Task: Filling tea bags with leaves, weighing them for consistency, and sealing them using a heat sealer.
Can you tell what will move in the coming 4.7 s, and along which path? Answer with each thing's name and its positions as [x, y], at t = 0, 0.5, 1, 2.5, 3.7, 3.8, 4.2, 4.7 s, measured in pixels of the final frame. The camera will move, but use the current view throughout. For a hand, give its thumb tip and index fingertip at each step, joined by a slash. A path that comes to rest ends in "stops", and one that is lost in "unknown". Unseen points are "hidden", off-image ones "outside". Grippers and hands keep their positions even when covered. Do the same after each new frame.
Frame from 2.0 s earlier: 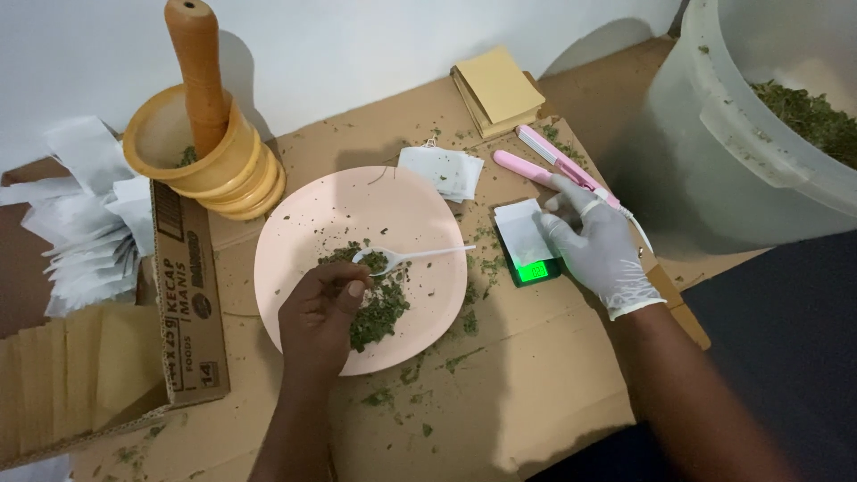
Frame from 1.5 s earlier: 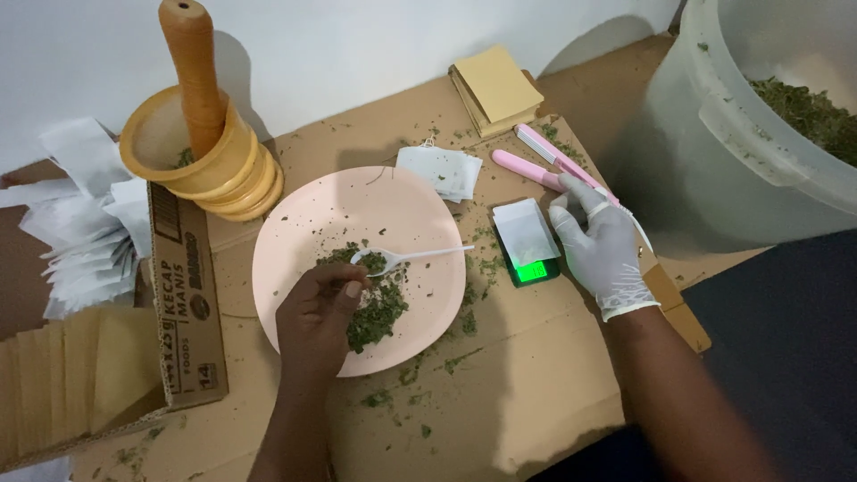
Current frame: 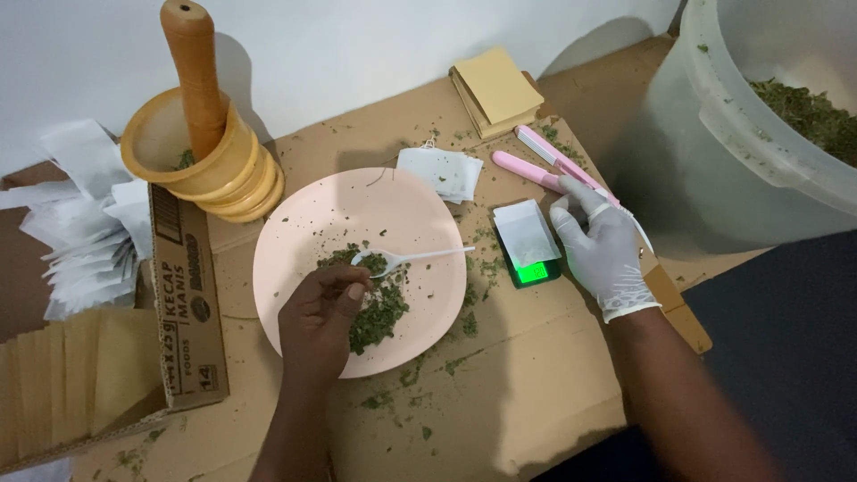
white filled tea bag: [525, 233] [525, 233] [525, 233] [525, 233] [526, 235] [526, 234] [427, 242] [311, 275]
left hand: [352, 287]/[359, 274] [352, 286]/[362, 271] [351, 285]/[360, 271] [352, 289]/[358, 276] [352, 285]/[359, 272] [346, 284]/[353, 271] [339, 281]/[331, 250] [294, 276]/[287, 266]
right hand: [556, 210]/[558, 175] [556, 212]/[558, 177] [552, 211]/[553, 176] [558, 209]/[550, 178] [533, 206]/[529, 174] [527, 210]/[530, 172] [445, 216]/[448, 165] [337, 251]/[338, 212]

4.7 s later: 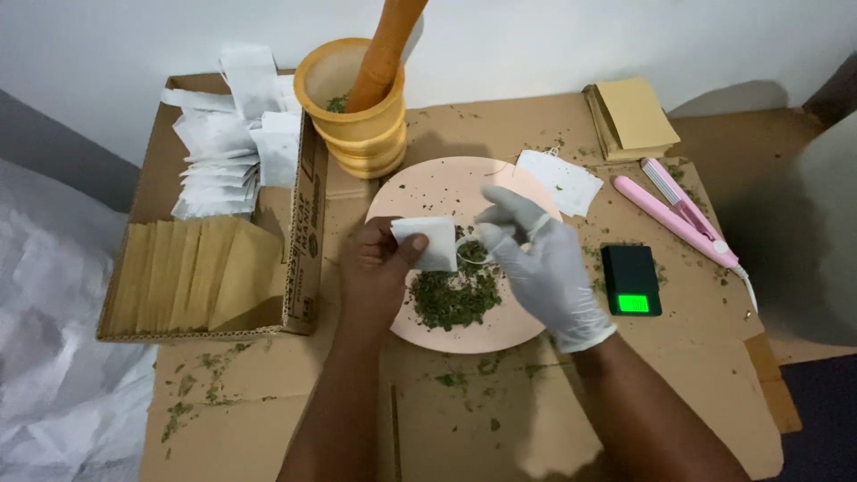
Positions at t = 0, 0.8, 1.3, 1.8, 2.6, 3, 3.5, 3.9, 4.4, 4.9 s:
white filled tea bag: [426, 244] [408, 229] [418, 237] [409, 233] [415, 236] stops
white plastic spoon: [482, 252] [491, 228] [510, 232] [516, 245] [496, 272] [497, 273] [513, 260] [502, 271] [501, 265] [494, 265]
left hand: [417, 240]/[410, 229] [404, 219]/[393, 199] [403, 222]/[403, 221] [385, 212]/[392, 215] [395, 222]/[399, 208] [398, 223]/[399, 209] [399, 224]/[405, 210] stops
right hand: [477, 227]/[483, 192] [498, 238]/[500, 236] [526, 245]/[523, 235] [536, 246]/[536, 252] [511, 281]/[514, 278] [503, 279]/[508, 275] [524, 266]/[539, 263] [515, 279]/[525, 276] [507, 272]/[512, 267] [501, 272]/[503, 268]

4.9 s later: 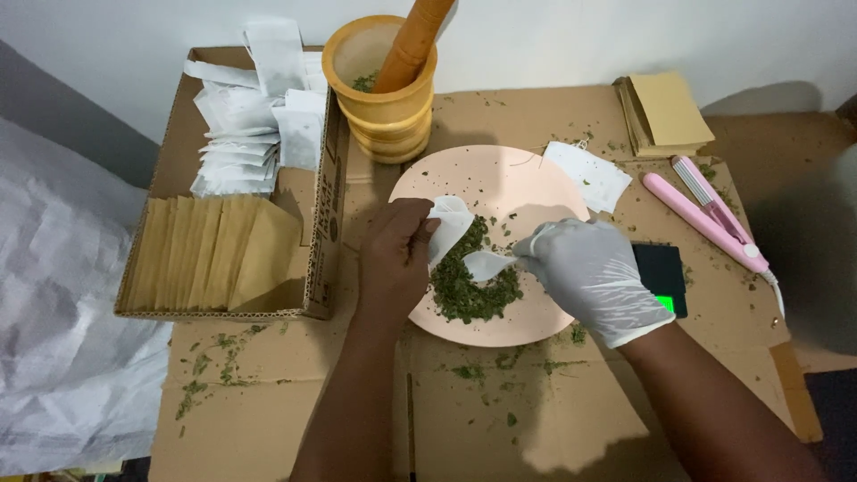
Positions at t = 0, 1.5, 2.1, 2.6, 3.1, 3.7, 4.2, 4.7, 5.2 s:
white filled tea bag: [449, 226] [450, 226] [454, 231] [472, 244] [476, 251] [477, 245] [472, 240] [458, 227] [473, 236]
white plastic spoon: [513, 258] [514, 263] [541, 245] [564, 205] [544, 210] [518, 207] [526, 198] [536, 237] hidden
left hand: [431, 212]/[437, 201] [431, 212]/[437, 201] [436, 213]/[443, 207] [455, 237]/[466, 229] [462, 242]/[470, 231] [458, 235]/[465, 226] [454, 231]/[460, 219] [440, 214]/[452, 210] [461, 222]/[465, 224]
right hand: [526, 266]/[527, 262] [525, 268]/[523, 259] [570, 254]/[557, 242] [586, 208]/[579, 198] [567, 210]/[566, 214] [601, 191]/[569, 215] [556, 162]/[576, 218] [552, 249]/[545, 242] [491, 248]/[488, 230]

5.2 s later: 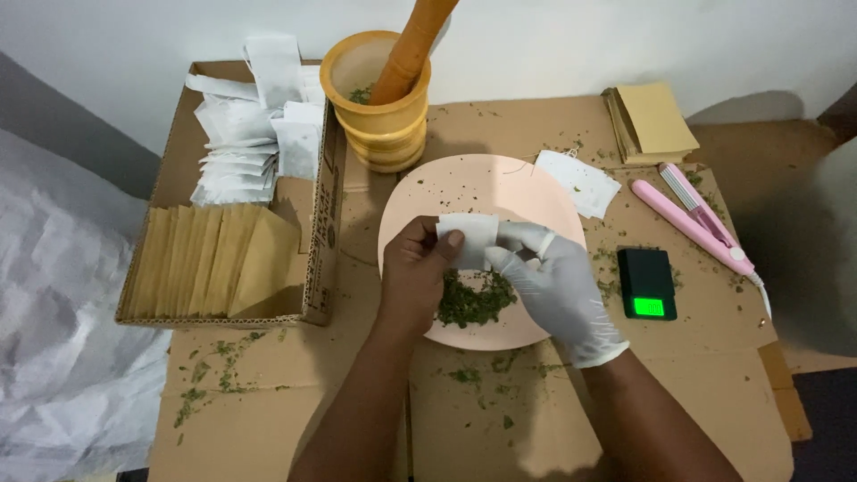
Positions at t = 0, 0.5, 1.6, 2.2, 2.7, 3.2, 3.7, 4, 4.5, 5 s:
left hand: [456, 227]/[461, 230] [490, 246]/[482, 225] [467, 247]/[460, 235] [478, 244]/[477, 243] [477, 244]/[470, 231] [477, 245]/[470, 231] [472, 247]/[455, 232] [468, 248]/[461, 239] [472, 248]/[465, 236] [483, 249]/[476, 256]
right hand: [486, 252]/[483, 235] [506, 234]/[505, 226] [515, 247]/[514, 227] [717, 285]/[676, 261] [691, 279]/[652, 273] [688, 277]/[650, 274] [714, 280]/[678, 263] [680, 292]/[686, 260] [681, 298]/[680, 260] [692, 306]/[683, 277]

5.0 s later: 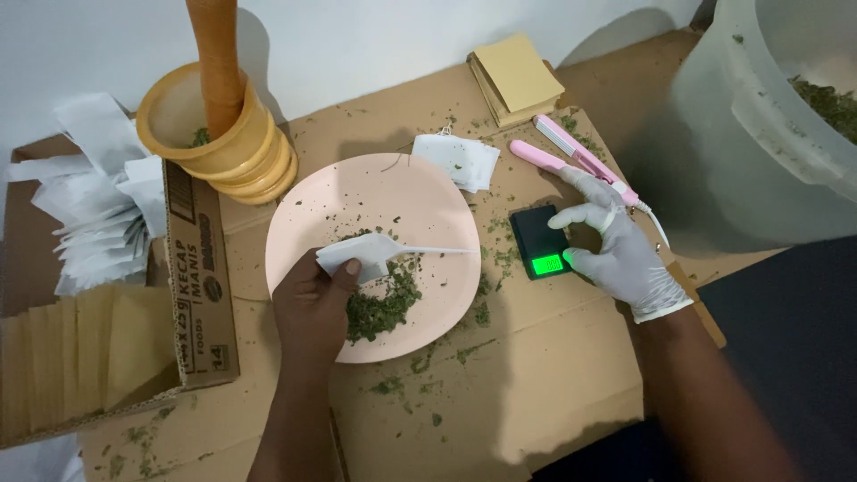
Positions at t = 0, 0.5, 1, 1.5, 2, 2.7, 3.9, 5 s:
white filled tea bag: [354, 257] [360, 260] [365, 264] [443, 236] [536, 220] [540, 222] stops
left hand: [353, 262]/[353, 269] [354, 266]/[353, 252] [365, 266]/[368, 250] stops
right hand: [574, 256]/[551, 233] [550, 229]/[547, 198] [390, 264]/[393, 230] [461, 236]/[465, 202] [556, 213]/[558, 180] [559, 217]/[564, 184] [581, 204]/[579, 174] [580, 206]/[579, 172]

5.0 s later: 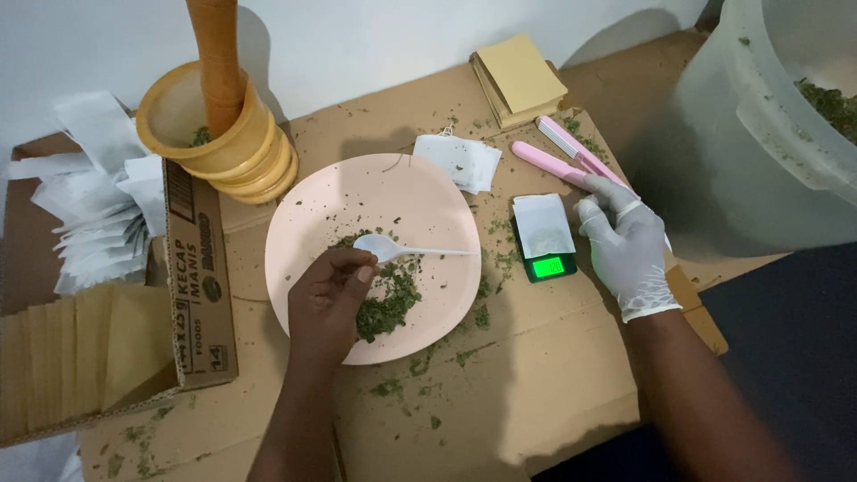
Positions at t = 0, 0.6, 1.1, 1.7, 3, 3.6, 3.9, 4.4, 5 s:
white filled tea bag: [542, 226] [542, 226] [545, 221] [405, 296] [347, 253] [333, 253] [318, 255] [326, 259] [331, 262]
pink heat sealer: [573, 161] [573, 161] [573, 161] hidden [571, 157] [402, 215] [360, 238] [358, 256] [358, 249]
left hand: [364, 269]/[371, 256] [363, 268]/[368, 257] [361, 265]/[367, 255] [356, 274]/[374, 252] [332, 263]/[337, 242] [314, 254]/[317, 239] [298, 251]/[308, 238] [307, 254]/[310, 244] [307, 254]/[318, 243]
right hand: [582, 207]/[581, 173] [573, 208]/[572, 180] [564, 209]/[568, 177] [424, 288]/[423, 240] [582, 181]/[577, 154] [404, 254]/[393, 187] [368, 270]/[359, 219] [368, 283]/[362, 226] [362, 271]/[365, 218]

